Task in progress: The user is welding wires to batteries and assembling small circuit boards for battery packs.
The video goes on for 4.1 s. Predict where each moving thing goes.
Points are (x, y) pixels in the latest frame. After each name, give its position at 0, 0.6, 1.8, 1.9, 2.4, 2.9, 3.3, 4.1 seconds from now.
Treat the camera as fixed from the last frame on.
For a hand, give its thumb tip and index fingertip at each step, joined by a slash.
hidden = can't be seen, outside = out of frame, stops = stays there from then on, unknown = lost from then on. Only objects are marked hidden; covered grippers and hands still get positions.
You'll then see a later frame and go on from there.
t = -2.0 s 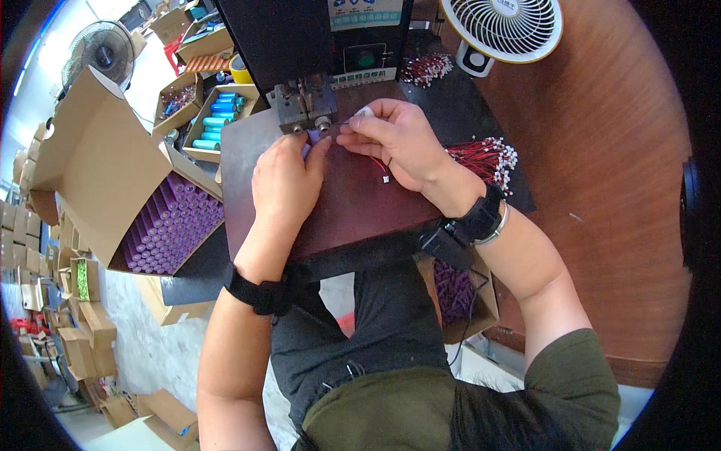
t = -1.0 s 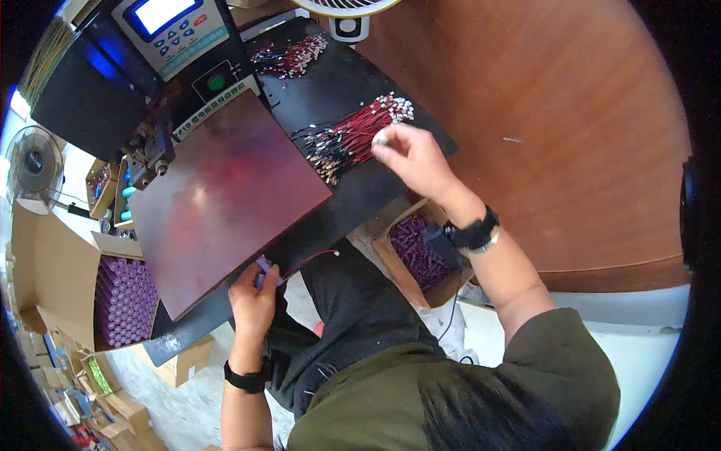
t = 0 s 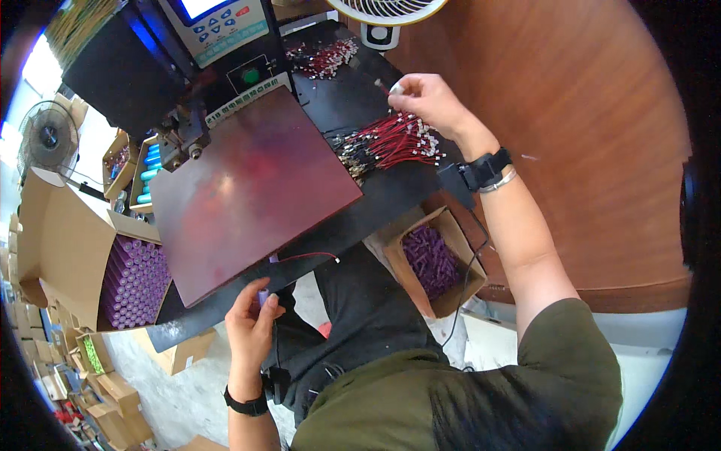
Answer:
purple battery: (264, 299) (260, 307) (271, 317) (276, 315) (285, 314) (300, 296) (290, 302) (277, 307)
red and black connector wire: hidden hidden hidden hidden (415, 111) (435, 86) (429, 53) (289, 287)
red and black connector wire: (385, 90) (364, 72) (401, 134) hidden hidden hidden hidden hidden
left hand: (275, 300)/(268, 283) (269, 309)/(263, 296) (271, 313)/(263, 303) (276, 312)/(269, 302) (288, 314)/(279, 302) (307, 302)/(297, 289) (297, 307)/(289, 294) (280, 311)/(274, 289)
right hand: (390, 105)/(394, 103) (372, 86)/(378, 87) (425, 142)/(427, 135) (423, 139)/(424, 132) (430, 103)/(430, 98) (452, 76)/(453, 73) (466, 38)/(463, 30) (332, 274)/(328, 253)

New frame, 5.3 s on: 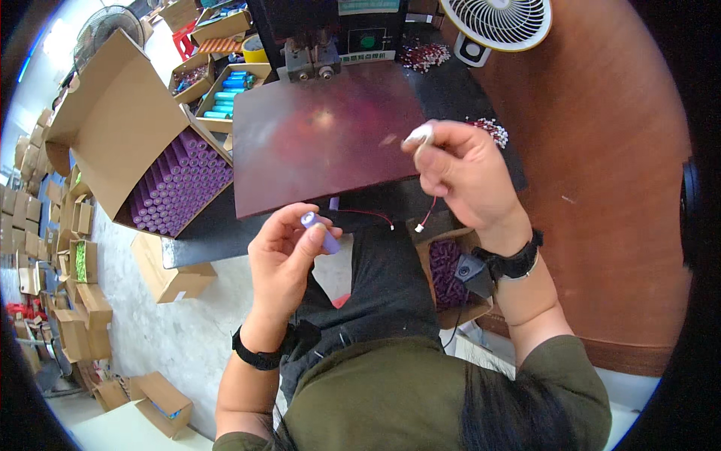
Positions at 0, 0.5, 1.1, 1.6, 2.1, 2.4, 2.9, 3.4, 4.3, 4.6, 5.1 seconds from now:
purple battery: (320, 231) (310, 214) (340, 189) (317, 112) (337, 100) (335, 97) (319, 106) (321, 106) (317, 104) stops
red and black connector wire: (434, 197) (399, 164) (394, 214) (402, 128) (397, 128) (396, 130) (362, 143) (379, 132) stops
left hand: (322, 231)/(315, 207) (297, 207)/(293, 194) (339, 194)/(336, 175) (319, 120)/(315, 110) (338, 112)/(328, 107) (335, 108)/(325, 102) (319, 114)/(316, 110) stops
right hand: (421, 155)/(410, 148) (364, 215)/(368, 207) (364, 173)/(361, 173) (347, 92)/(349, 98) (367, 87)/(366, 92) (367, 88)/(367, 93) (344, 93)/(340, 97) (352, 84)/(350, 90) (345, 82)/(348, 88) stops

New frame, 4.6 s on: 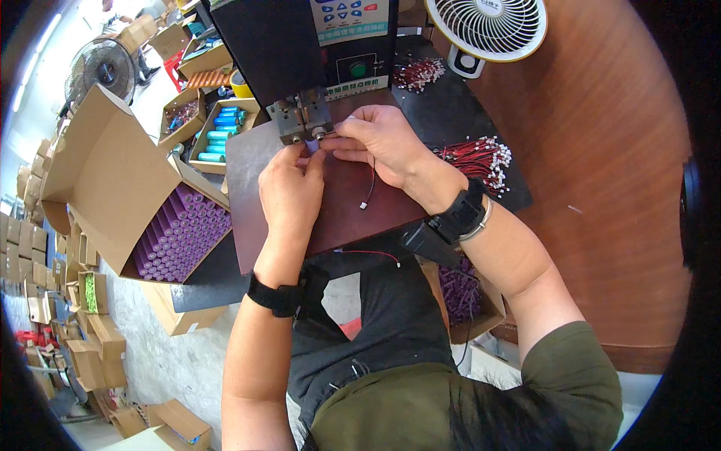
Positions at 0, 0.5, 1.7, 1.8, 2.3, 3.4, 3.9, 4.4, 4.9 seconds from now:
purple battery: (313, 147) (312, 143) (309, 149) (310, 159) (309, 210) (286, 197) (295, 172) (303, 152) (311, 144)
red and black connector wire: (374, 173) (373, 171) (389, 159) (393, 170) (384, 220) (387, 207) (359, 216) (367, 169) (352, 170)
left hand: (318, 155)/(309, 150) (318, 153)/(309, 147) (321, 161)/(309, 155) (321, 171)/(309, 161) (318, 230)/(305, 194) (296, 209)/(284, 179) unknown
right hand: (338, 123)/(341, 130) (339, 123)/(340, 128) (412, 158)/(412, 148) (398, 150)/(401, 143) (383, 197)/(385, 190) (401, 181)/(393, 173) (382, 215)/(374, 200) (358, 135)/(356, 129) (328, 143)/(333, 139)

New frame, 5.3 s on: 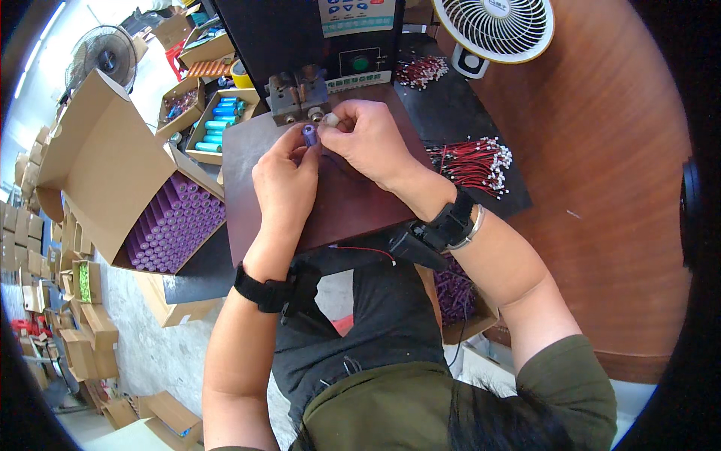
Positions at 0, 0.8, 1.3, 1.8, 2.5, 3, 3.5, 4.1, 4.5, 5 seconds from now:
purple battery with wire lead: (333, 246) (333, 246) (333, 246) (333, 246) (333, 246) (333, 246) (333, 246) (333, 246) (333, 246) (343, 232)
purple battery: (310, 135) (310, 137) (309, 136) (311, 136) (311, 139) (311, 136) (310, 139) (300, 184) (324, 234) (290, 280)
red and black connector wire: (344, 167) (342, 163) (343, 164) (344, 164) (342, 166) (342, 164) (342, 165) (352, 165) (359, 244) (366, 247)
left hand: (314, 148)/(306, 127) (313, 147)/(306, 138) (313, 147)/(305, 137) (320, 151)/(309, 141) (318, 149)/(306, 144) (320, 149)/(307, 145) (317, 152)/(305, 148) (317, 205)/(304, 197) (332, 243)/(319, 234) (335, 225)/(323, 218)
right hand: (320, 133)/(327, 132) (320, 134)/(330, 135) (321, 129)/(328, 131) (321, 133)/(327, 132) (321, 137)/(329, 136) (321, 136)/(327, 136) (320, 138)/(329, 139) (429, 156)/(441, 141) (395, 249)/(398, 238) (432, 276)/(433, 268)

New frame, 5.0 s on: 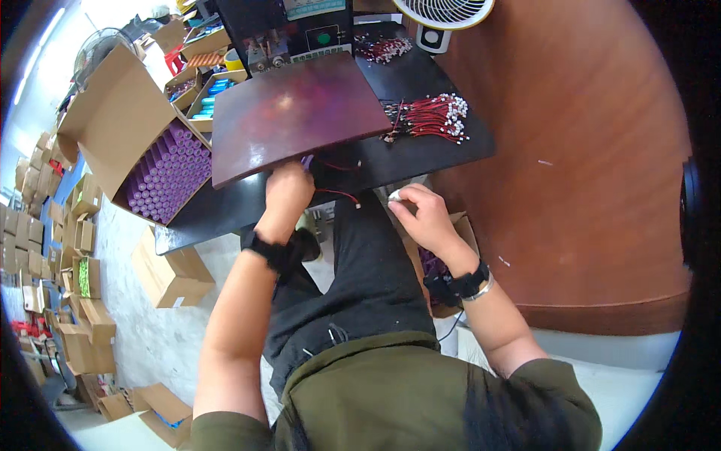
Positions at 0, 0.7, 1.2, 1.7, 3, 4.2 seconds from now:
purple battery with wire lead: (306, 163) (189, 287) (151, 282) (125, 266) (26, 279) (46, 153)
purple battery: (263, 215) (214, 277) (181, 280) (148, 280) (34, 290) (49, 161)
red and black connector wire: (336, 193) (231, 265) (175, 293) (141, 294) (35, 283) (53, 159)
left hand: (306, 171)/(296, 168) (223, 275)/(213, 267) (180, 279)/(178, 258) (148, 266)/(152, 258) (33, 285)/(34, 285) (51, 157)/(51, 157)
right hand: (393, 205)/(395, 200) (235, 239)/(232, 258) (149, 303)/(169, 290) (130, 304)/(135, 285) (36, 283)/(34, 280) (88, 156)/(91, 156)

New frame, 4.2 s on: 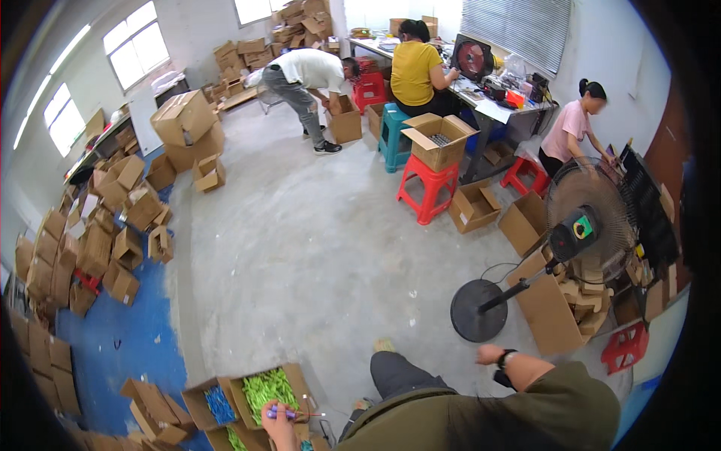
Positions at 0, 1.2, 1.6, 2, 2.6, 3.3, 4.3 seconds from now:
purple battery with wire lead: (283, 412) (273, 122) (297, 106) (303, 98) (305, 99) (311, 97) (304, 103)
purple battery: (279, 416) (271, 122) (295, 105) (301, 97) (304, 97) (309, 95) (302, 102)
red and black connector wire: (308, 413) (283, 125) (305, 109) (310, 102) (313, 103) (319, 101) (312, 107)
left hand: (281, 406)/(276, 402) (274, 120)/(273, 121) (298, 105)/(296, 107) (304, 98)/(301, 100) (306, 98)/(304, 100) (312, 97)/(309, 99) (304, 103)/(302, 105)
right hand: (475, 363)/(480, 359) (397, 199)/(404, 205) (372, 103)/(373, 107) (375, 118)/(379, 121) (376, 121)/(378, 124) (380, 122)/(382, 125) (373, 122)/(376, 126)

